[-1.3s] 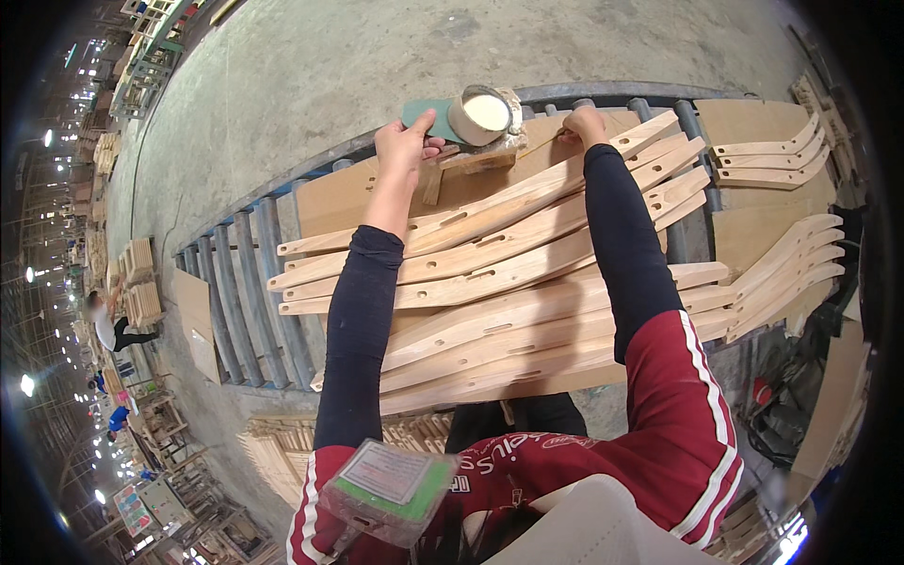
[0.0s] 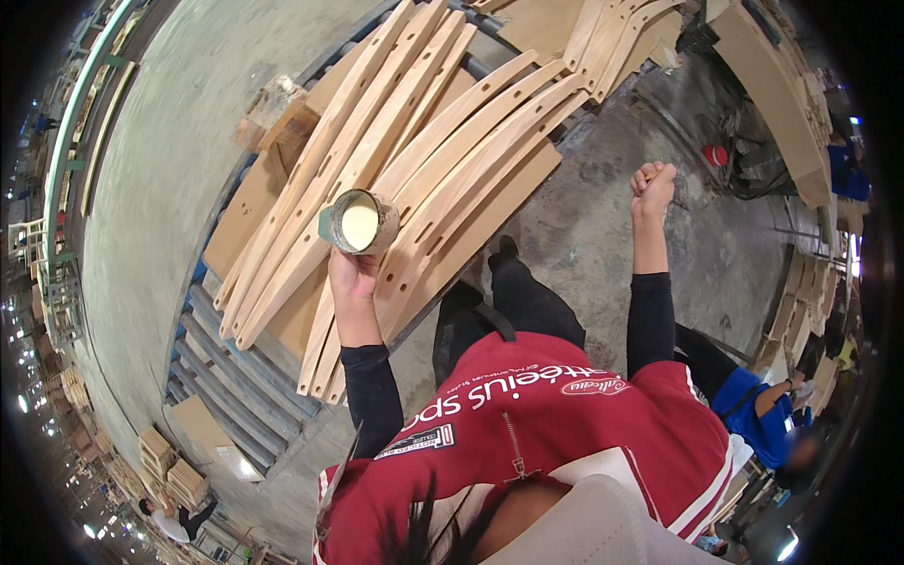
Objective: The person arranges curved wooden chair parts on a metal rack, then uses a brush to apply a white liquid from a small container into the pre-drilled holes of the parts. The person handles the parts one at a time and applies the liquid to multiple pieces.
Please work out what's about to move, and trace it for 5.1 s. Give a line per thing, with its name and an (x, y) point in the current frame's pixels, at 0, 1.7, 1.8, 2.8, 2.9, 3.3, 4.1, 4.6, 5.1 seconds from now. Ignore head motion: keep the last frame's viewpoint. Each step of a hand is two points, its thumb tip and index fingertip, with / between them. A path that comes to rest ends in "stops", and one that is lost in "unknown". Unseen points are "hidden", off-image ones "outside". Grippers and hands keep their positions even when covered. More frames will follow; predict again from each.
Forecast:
small glue cup with green tab: (360, 223) (499, 131) (499, 131) (493, 172) (492, 177) (489, 189) (483, 199) (478, 210) (470, 215)
thin wooden brush: hidden (579, 132) (579, 131) (587, 105) (583, 106) (580, 106) (587, 103) (550, 82) (547, 82)
left hand: (337, 226)/(347, 217) (456, 105)/(465, 113) (457, 106)/(465, 115) (455, 149)/(462, 158) (454, 153)/(461, 163) (449, 166)/(457, 173) (443, 176)/(451, 182) (437, 188)/(444, 192) (429, 195)/(437, 200)
right hand: (664, 161)/(656, 166) (566, 135)/(561, 128) (568, 135)/(562, 128) (580, 102)/(579, 101) (575, 102)/(576, 103) (572, 103)/(573, 101) (579, 97)/(580, 99) (540, 80)/(543, 82) (537, 85)/(539, 83)

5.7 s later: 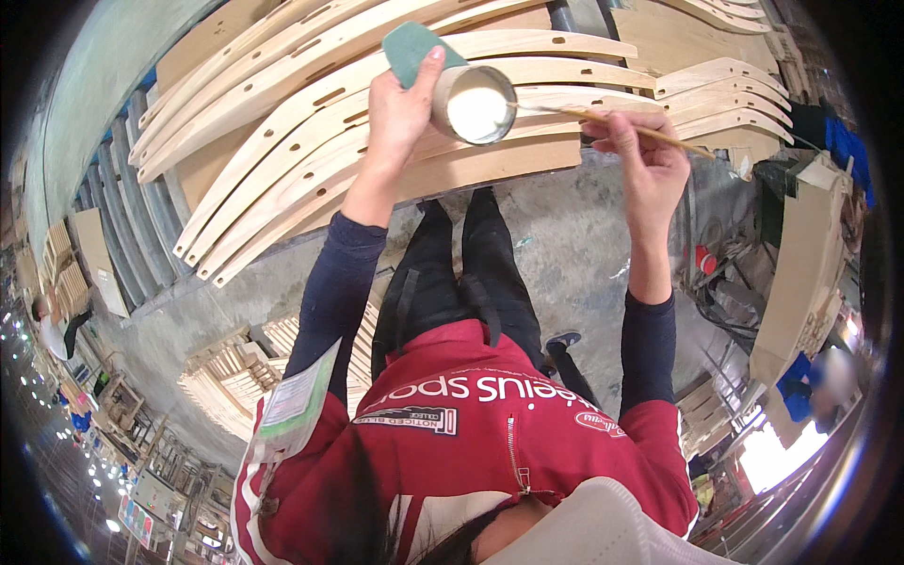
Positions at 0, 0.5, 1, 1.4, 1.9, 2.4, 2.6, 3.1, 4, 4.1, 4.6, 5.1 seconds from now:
small glue cup with green tab: (473, 105) (490, 105) (508, 96) (483, 101) (462, 111) (451, 120) (450, 118) (443, 115) (439, 114) (439, 108) (437, 84) outside
thin wooden brush: (613, 124) (596, 146) (583, 103) (630, 64) (613, 57) (613, 51) (610, 54) (634, 64) outside outside outside outside
left hand: (437, 51)/(445, 70) (453, 50)/(459, 63) (472, 46)/(477, 62) (442, 53)/(451, 71) (421, 65)/(430, 78) (409, 74)/(419, 88) (409, 74)/(418, 88) (401, 74)/(412, 89) (389, 74)/(401, 86) (389, 69)/(402, 81) (384, 47)/(397, 58) outside
right hand: (618, 120)/(615, 111) (588, 142)/(585, 135) (609, 96)/(601, 99) (623, 58)/(625, 57) (605, 51)/(605, 53) (604, 42)/(605, 47) (600, 47)/(601, 49) (643, 58)/(634, 60) outside outside outside outside

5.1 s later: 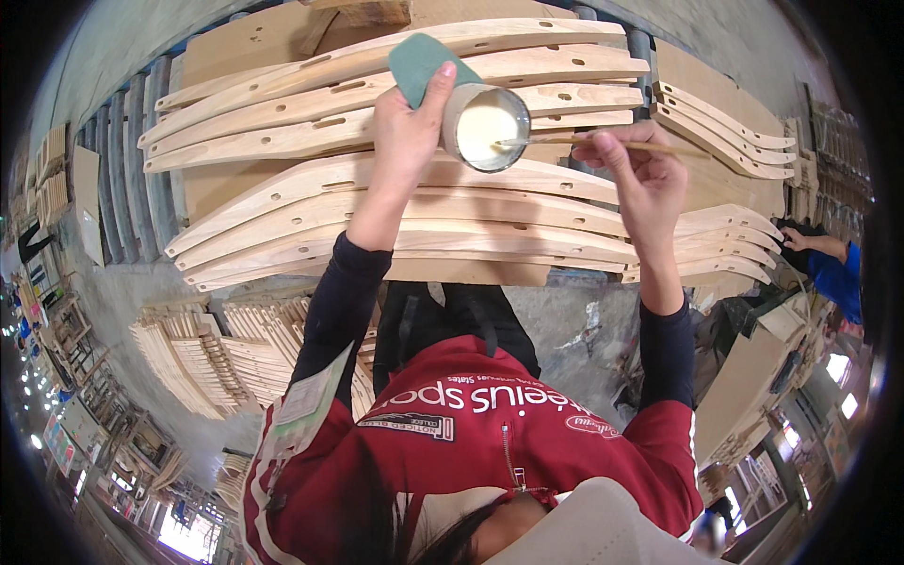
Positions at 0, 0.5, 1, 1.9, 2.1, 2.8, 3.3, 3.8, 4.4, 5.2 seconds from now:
small glue cup with green tab: (486, 127) (503, 108) (499, 113) (455, 154) (451, 155) (442, 165) (427, 178) (422, 185) (369, 210) (298, 239)
thin wooden brush: (600, 143) (600, 136) (655, 83) (617, 34) (618, 34) (627, 14) outside outside outside (335, 302)
left hand: (447, 67)/(457, 87) (466, 51)/(472, 68) (461, 55)/(469, 78) (414, 105)/(422, 114) (410, 108)/(417, 115) (399, 120)/(410, 130) (383, 136)/(395, 141) (370, 144)/(388, 149) (317, 176)/(334, 176) (259, 196)/(281, 200)
right hand: (599, 137)/(598, 138) (608, 131)/(604, 125) (666, 75)/(651, 71) (606, 30)/(613, 34) (609, 30)/(619, 33) (622, 4)/(622, 9) outside outside outside (326, 300)/(335, 292)

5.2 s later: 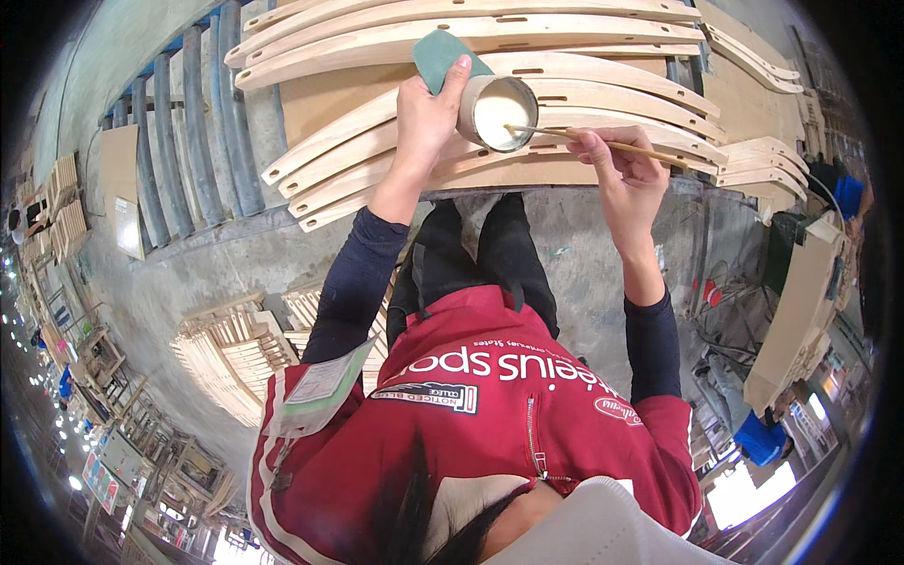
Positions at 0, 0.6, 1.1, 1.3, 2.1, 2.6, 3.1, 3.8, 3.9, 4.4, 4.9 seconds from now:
small glue cup with green tab: (499, 113) (509, 131) (496, 154) (499, 139) (494, 133) (495, 132) (495, 133) (517, 134) (514, 132) (499, 131) (477, 144)
thin wooden brush: (596, 141) (589, 157) (620, 157) (610, 150) (607, 148) (585, 156) (607, 153) (595, 160) (587, 152) (620, 126) (612, 114)
left hand: (465, 61)/(470, 79) (480, 80)/(483, 93) (479, 110)/(476, 117) (479, 100)/(471, 109) (472, 98)/(467, 109) (471, 97)/(466, 109) (470, 97)/(465, 108) (499, 86)/(491, 101) (496, 82)/(488, 98) (474, 86)/(470, 102) (450, 100)/(451, 117)
right hand: (590, 138)/(590, 134) (606, 154)/(600, 150) (628, 153)/(625, 152) (616, 147)/(614, 147) (598, 143)/(601, 143) (580, 148)/(580, 145) (601, 149)/(601, 143) (594, 156)/(591, 155) (601, 148)/(596, 145) (626, 123)/(620, 122) (619, 109)/(617, 110)

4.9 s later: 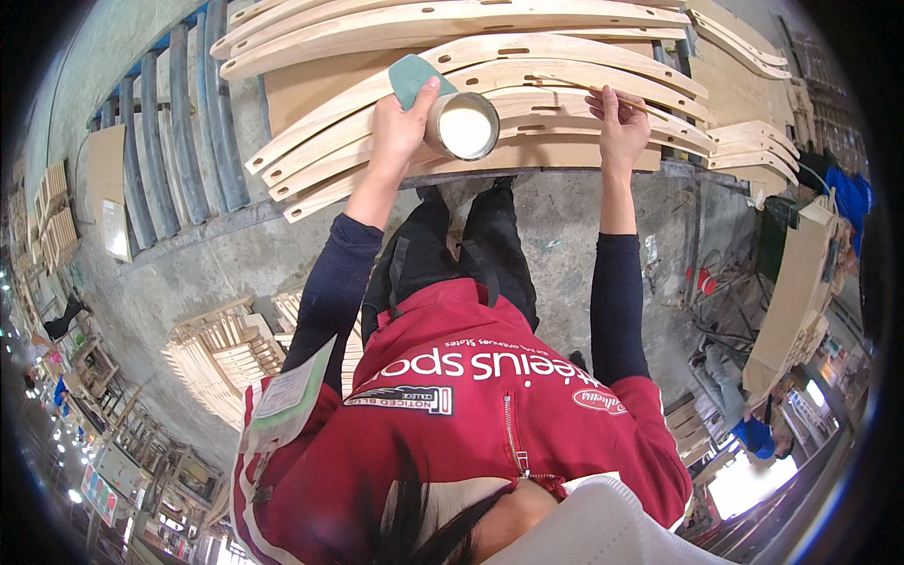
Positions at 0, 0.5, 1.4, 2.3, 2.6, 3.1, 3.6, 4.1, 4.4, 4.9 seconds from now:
small glue cup with green tab: (463, 126) (449, 128) (448, 108) (470, 98) (445, 106) (430, 123) (420, 127) (415, 126) (417, 116) (475, 60)
thin wooden brush: (600, 93) (574, 89) (603, 94) (550, 100) (576, 58) (572, 60) (553, 58) (557, 58) (572, 58) (620, 72)
left hand: (434, 81)/(436, 100) (418, 86)/(422, 103) (413, 66)/(418, 84) (434, 53)/(437, 69) (407, 63)/(414, 81) (391, 81)/(402, 98) (382, 86)/(392, 104) (375, 84)/(387, 103) (376, 80)/(384, 91) (431, 14)/(430, 33)
right hand: (606, 87)/(604, 89) (563, 86)/(566, 85) (598, 91)/(598, 86) (569, 96)/(563, 95) (590, 58)/(589, 58) (574, 53)/(576, 57) (546, 56)/(546, 55) (553, 58)/(554, 57) (565, 55)/(564, 49) (610, 68)/(603, 69)

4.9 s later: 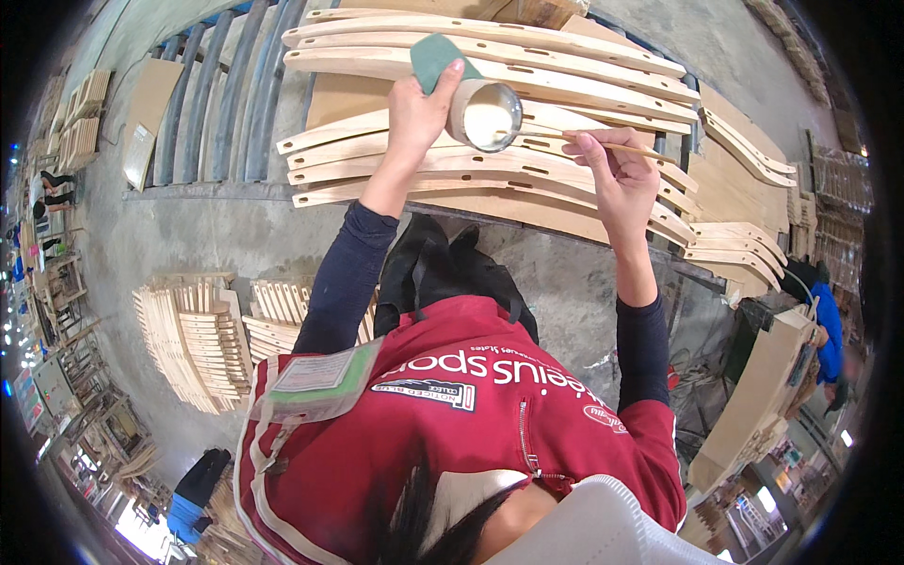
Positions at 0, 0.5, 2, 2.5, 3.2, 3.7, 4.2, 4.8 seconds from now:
small glue cup with green tab: (484, 114) (501, 83) (459, 92) (457, 93) (452, 89) (477, 50) (483, 49) (462, 60)
thin wooden brush: (593, 143) (579, 102) (562, 69) (553, 61) (554, 64) (550, 51) (535, 52) (588, 51)
left hand: (460, 68)/(457, 84) (476, 32)/(476, 60) (442, 54)/(442, 73) (440, 56)/(442, 73) (434, 53)/(434, 69) (459, 8)/(458, 31) (464, 6)/(464, 32) (447, 19)/(448, 40)
right hand: (584, 138)/(580, 139) (591, 95)/(586, 98) (565, 60)/(571, 67) (542, 57)/(552, 63) (551, 63)/(556, 64) (545, 47)/(549, 49) (560, 48)/(554, 51) (588, 44)/(595, 51)

